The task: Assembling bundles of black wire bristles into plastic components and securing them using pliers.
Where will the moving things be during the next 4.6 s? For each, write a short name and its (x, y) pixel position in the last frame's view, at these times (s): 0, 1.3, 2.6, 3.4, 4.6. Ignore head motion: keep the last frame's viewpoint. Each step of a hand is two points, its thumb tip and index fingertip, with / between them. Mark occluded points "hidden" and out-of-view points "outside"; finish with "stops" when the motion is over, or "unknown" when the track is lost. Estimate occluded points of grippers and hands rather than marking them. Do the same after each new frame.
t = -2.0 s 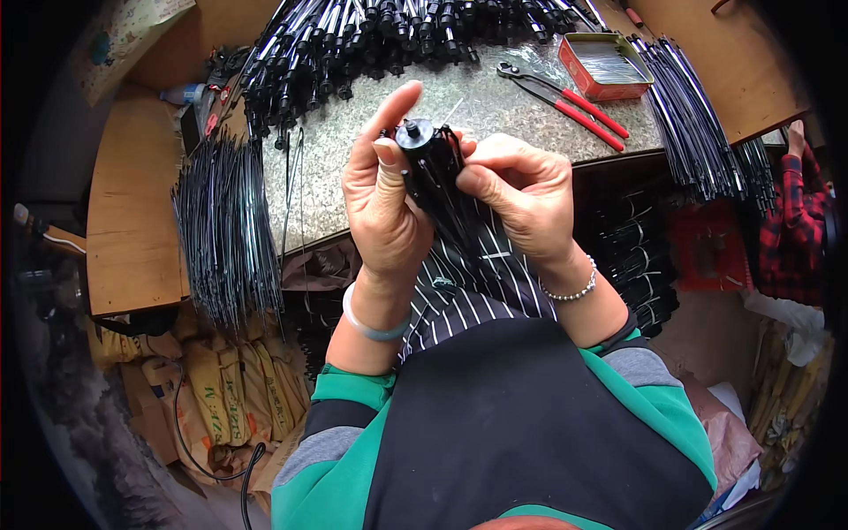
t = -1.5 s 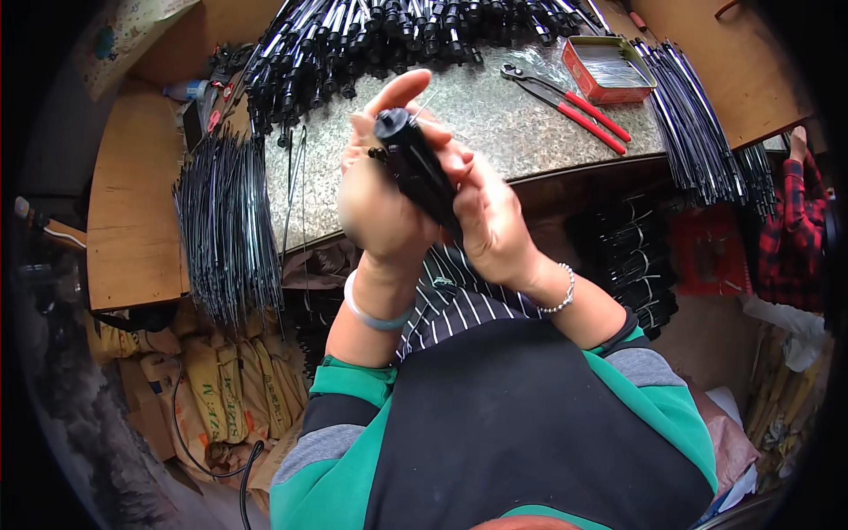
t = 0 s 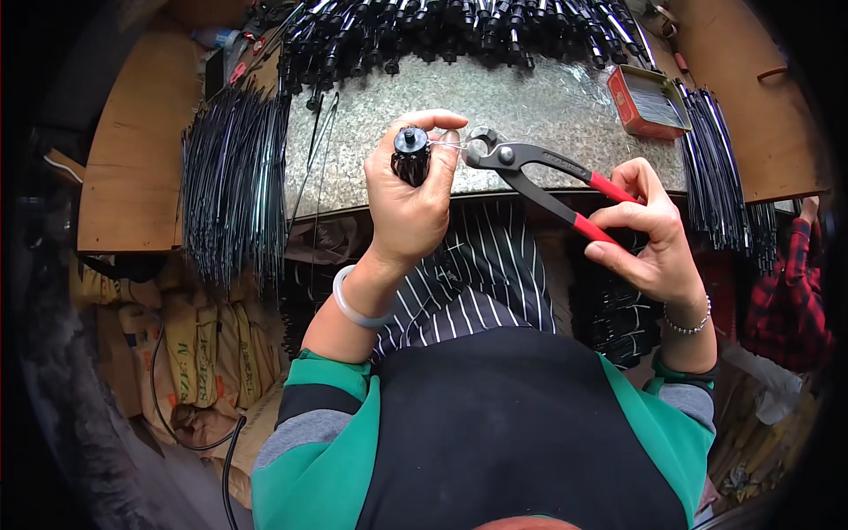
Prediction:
black umbrella shaft and rib assembly: (412, 156) (434, 185) (446, 178) (494, 26) (501, 27)
red-handled pliers: (550, 182) (533, 247) (607, 140) (632, 148) (632, 148)
left hand: (451, 138)/(459, 128) (488, 183)/(493, 159) (392, 76)/(435, 51) (530, 64)/outside (544, 44)/outside
right hand: (589, 254)/(598, 221) (569, 330)/(545, 273) (615, 167)/(630, 133) (466, 140)/(526, 23) (517, 100)/(538, 69)

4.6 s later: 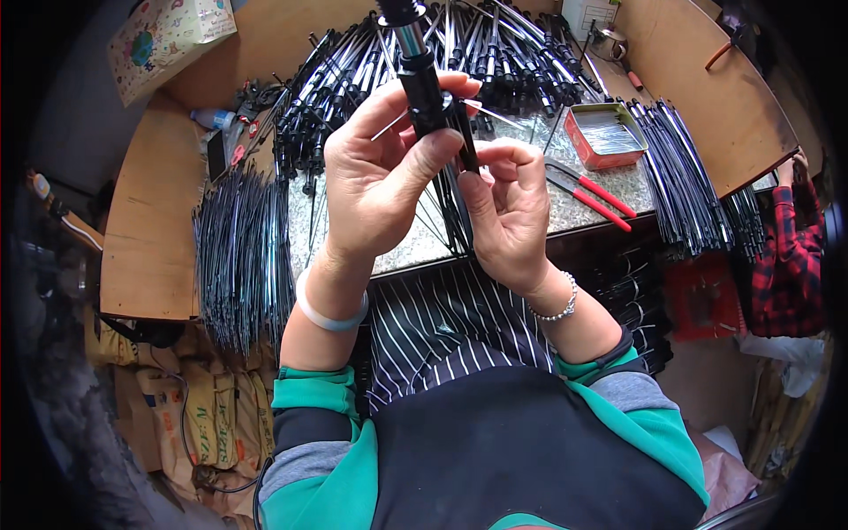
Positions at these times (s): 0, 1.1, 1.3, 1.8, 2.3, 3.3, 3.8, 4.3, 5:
black umbrella shaft and rib assembly: (435, 126) (434, 142) (438, 150) (441, 126) (435, 107) (443, 110) (449, 115) (454, 109) (449, 118)
left hand: (461, 141)/(448, 70) (442, 163)/(419, 111) (453, 175)/(418, 122) (467, 150)/(418, 107) (478, 128)/(431, 80) (455, 148)/(455, 76) (469, 135)/(465, 76) (458, 109)/(452, 45) (515, 151)/(451, 48)
right hand: (461, 181)/(475, 148) (475, 205)/(489, 171) (479, 215)/(482, 176) (473, 193)/(476, 158) (455, 180)/(471, 132) (497, 180)/(477, 155) (470, 180)/(470, 163) (466, 179)/(478, 160) (463, 175)/(472, 149)

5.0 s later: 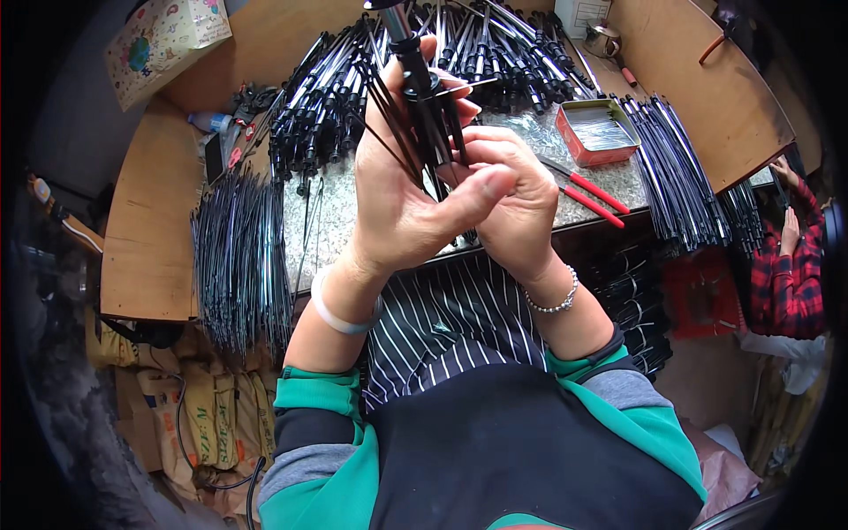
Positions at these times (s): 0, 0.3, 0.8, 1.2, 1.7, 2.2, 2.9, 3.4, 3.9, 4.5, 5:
black umbrella shaft and rib assembly: (429, 117) (423, 111) (403, 123) (392, 219) (395, 245) (379, 217) (381, 225) (387, 232) (393, 229) (420, 231) (514, 347)
red-handled pliers: (579, 188) (579, 188) (579, 188) (579, 188) (579, 188) (540, 203) (483, 288) (483, 284) (481, 275) (503, 266) (535, 179)
left hand: (491, 146)/(428, 47) (448, 118)/(430, 52) (447, 126)/(414, 63) (471, 211)/(482, 189) (444, 234)/(458, 207) (416, 215)/(425, 193) (428, 234)/(439, 203) (430, 241)/(447, 212) (443, 241)/(449, 211) (435, 258)/(461, 212) (504, 331)/(548, 297)
right hand: (447, 173)/(456, 147) (454, 173)/(497, 80) (441, 187)/(486, 130) (446, 294)/(453, 228) (511, 231)/(518, 229) (566, 249)/(563, 223) (530, 352)/(532, 319) (524, 328)/(509, 289) (521, 311)/(495, 252) (536, 290)/(541, 273) (512, 216)/(515, 204)

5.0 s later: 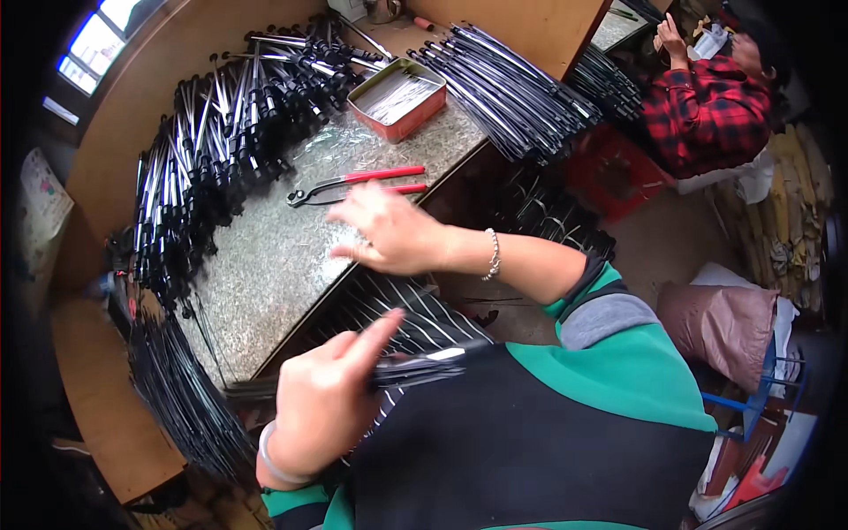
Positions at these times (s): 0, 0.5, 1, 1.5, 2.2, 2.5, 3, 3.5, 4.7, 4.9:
bundle of thin black wire ribs: hidden hidden hidden hidden (148, 371) (122, 368) (93, 337) (148, 268) (274, 334) (277, 318)
left hand: (377, 361)/(392, 311) (450, 364)/(460, 335) (166, 352)/(160, 349) (153, 354)/(150, 360) (139, 365)/(135, 367) (130, 378)/(132, 379) (123, 366)/(107, 370) (215, 293)/(182, 291) (349, 408)/(377, 417) (399, 412)/(408, 411)
right hand: (332, 245)/(335, 228) (472, 57)/(455, 20) (527, 58)/(516, 35) (385, 162)/(372, 140) (330, 191)/(317, 164) (293, 239)/(276, 219) (155, 349)/(120, 286) (128, 315)/(128, 306) (330, 363)/(327, 363) (319, 368)/(302, 363)

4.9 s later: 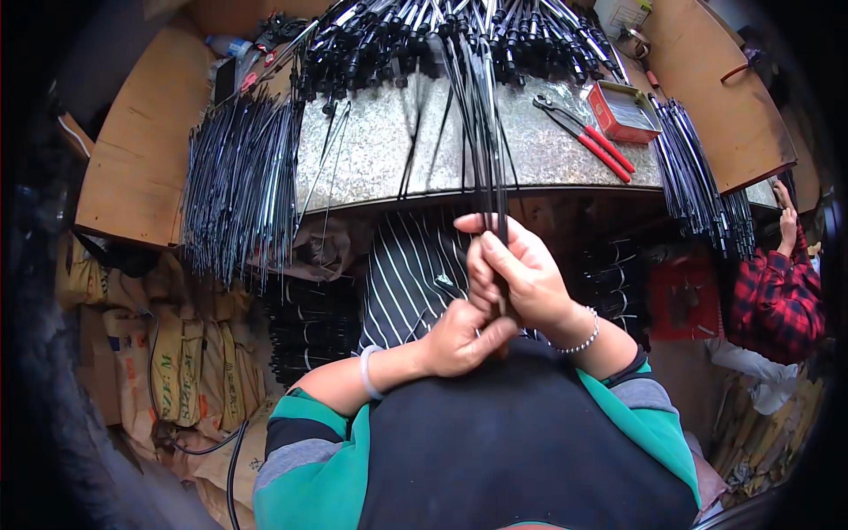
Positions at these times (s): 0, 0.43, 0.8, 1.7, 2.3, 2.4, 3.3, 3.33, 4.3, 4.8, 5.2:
bundle of thin black wire ribs: (485, 166) (473, 141) (480, 140) (520, 128) (497, 126) (500, 128) (549, 117) (549, 117) (493, 101) (468, 76) (457, 63)
left hand: (509, 327)/(504, 334) (431, 99)/(391, 34) (404, 64)/(375, 22) (259, 94)/(246, 65) (444, 110)/(446, 115) (451, 112)/(452, 119) (403, 99)/(411, 115) (393, 93)/(402, 108) (472, 39)/outside (438, 5)/outside (445, 19)/outside
right hand: (488, 233)/(462, 219) (521, 248)/(485, 234) (522, 231)/(491, 222) (538, 214)/(519, 206) (516, 208)/(491, 196) (518, 208)/(494, 199) (547, 196)/(529, 189) (548, 195)/(529, 188) (547, 228)/(513, 208) (541, 200)/(528, 185) (580, 100)/(577, 99)

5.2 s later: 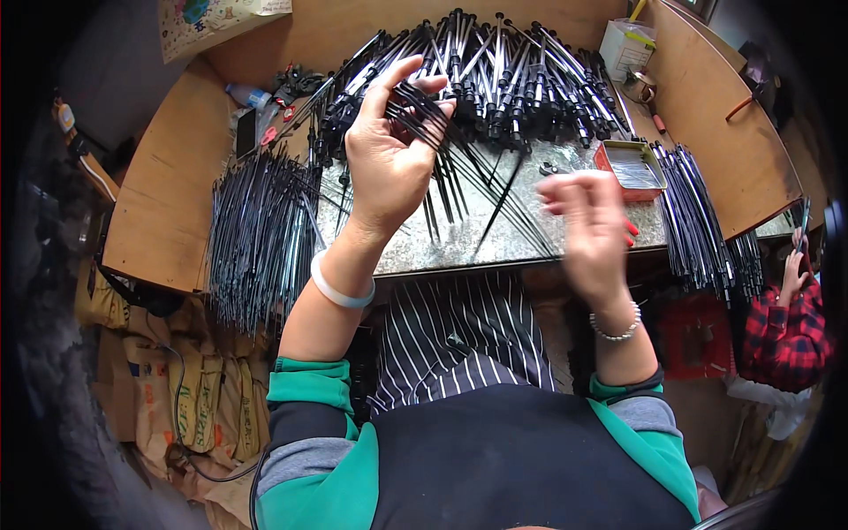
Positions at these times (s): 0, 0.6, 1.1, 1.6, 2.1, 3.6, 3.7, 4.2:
bundle of thin black wire ribs: (457, 156) (518, 185) (471, 178) (516, 189) (540, 177) (512, 160) (514, 160) (548, 155)
single thin black wire rib: hidden hidden hidden hidden hidden (422, 214) (420, 196) (376, 216)
left hand: (444, 109)/(420, 63) (521, 144)/(497, 89) (477, 118)/(445, 72) (501, 146)/(485, 98) (549, 166)/(492, 61) (475, 305)/(481, 316) (446, 275)/(456, 285) (396, 222)/(383, 194)
right hand: (576, 186)/(574, 183) (562, 222)/(534, 215) (598, 175)/(581, 180) (552, 215)/(534, 225) (580, 220)/(553, 227) (528, 217)/(502, 196) (530, 219)/(503, 198) (580, 210)/(542, 196)

